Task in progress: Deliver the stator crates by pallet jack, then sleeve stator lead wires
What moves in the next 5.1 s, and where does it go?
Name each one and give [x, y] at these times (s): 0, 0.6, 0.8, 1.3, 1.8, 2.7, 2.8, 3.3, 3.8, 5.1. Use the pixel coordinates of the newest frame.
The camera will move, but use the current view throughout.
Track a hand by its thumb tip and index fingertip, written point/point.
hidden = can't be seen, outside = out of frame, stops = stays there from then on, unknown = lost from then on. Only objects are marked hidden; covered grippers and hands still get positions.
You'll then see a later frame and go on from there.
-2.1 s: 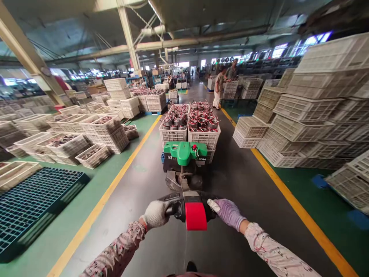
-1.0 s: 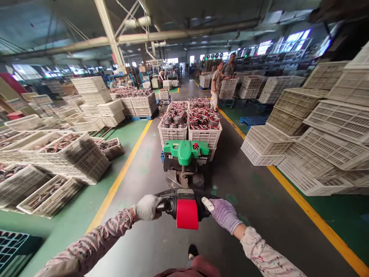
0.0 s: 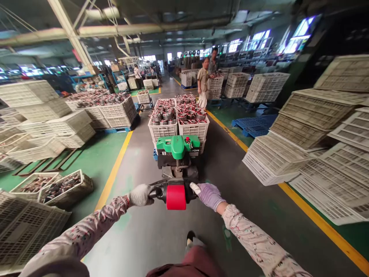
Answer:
green and black electric pallet jack: [178, 158] [180, 132] [179, 127] [181, 117] [181, 109] [180, 100] [180, 98] [179, 96] [179, 92] [177, 86]
pallet load of white stator crates: [178, 119] [180, 104] [179, 101] [181, 94] [180, 90] [179, 84] [179, 83] [177, 82] [177, 80] [175, 76]
left hand: [152, 203]/[158, 195] [158, 158]/[161, 156] [162, 150]/[165, 149] [165, 135]/[167, 134] [169, 124]/[170, 124] [173, 110]/[174, 110] [173, 109]/[174, 109] [175, 104]/[176, 105] [174, 100]/[174, 101] [174, 92]/[174, 92]
right hand: [192, 183]/[197, 195] [186, 146]/[190, 155] [188, 139]/[192, 147] [186, 126]/[189, 134] [187, 115]/[190, 122] [186, 104]/[188, 109] [186, 103]/[188, 108] [188, 99]/[189, 103] [185, 95]/[186, 99] [183, 88]/[184, 91]

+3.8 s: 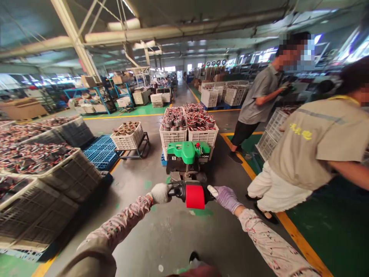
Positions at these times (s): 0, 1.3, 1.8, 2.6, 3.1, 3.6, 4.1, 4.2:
green and black electric pallet jack: [189, 163] [188, 122] [187, 114] [185, 108] [184, 104] [183, 102] stops
pallet load of white stator crates: [188, 125] [187, 102] [186, 97] [185, 93] [184, 91] stops
left hand: [168, 198]/[171, 192] [180, 136]/[181, 136] [182, 127]/[182, 127] [179, 118]/[180, 118] [180, 113]/[180, 114] [179, 110]/[179, 110] stops
right hand: [209, 185]/[211, 195] [200, 129]/[202, 135] [199, 120]/[200, 125] [193, 113]/[194, 117] [192, 109]/[193, 112] [190, 106]/[192, 109] stops

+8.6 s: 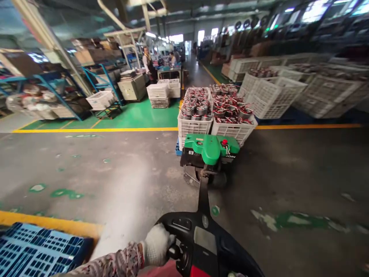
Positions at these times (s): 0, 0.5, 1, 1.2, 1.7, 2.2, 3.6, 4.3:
green and black electric pallet jack: [209, 165] [209, 163] [210, 156] [211, 152] [211, 155] [210, 154] [210, 147] [211, 133]
pallet load of white stator crates: [213, 112] [213, 112] [214, 108] [215, 104] [216, 109] [214, 108] [215, 104] [215, 95]
left hand: [169, 255]/[170, 249] [173, 260]/[171, 249] [183, 224]/[185, 218] [188, 235]/[185, 227] [181, 214]/[184, 210] [191, 202]/[193, 198] [190, 187]/[195, 182] [193, 166]/[196, 164]

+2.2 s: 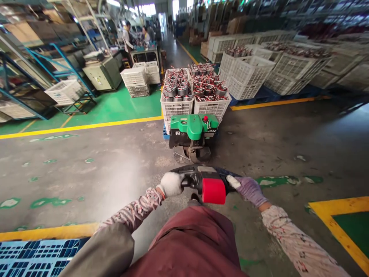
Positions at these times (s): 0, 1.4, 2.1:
green and black electric pallet jack: [194, 138] [193, 132] [194, 118]
pallet load of white stator crates: [194, 91] [194, 87] [194, 77]
left hand: [181, 185]/[182, 181] [179, 172]/[183, 167] [180, 152]/[182, 149]
right hand: [225, 175]/[229, 186] [218, 161]/[223, 173] [214, 140]/[218, 150]

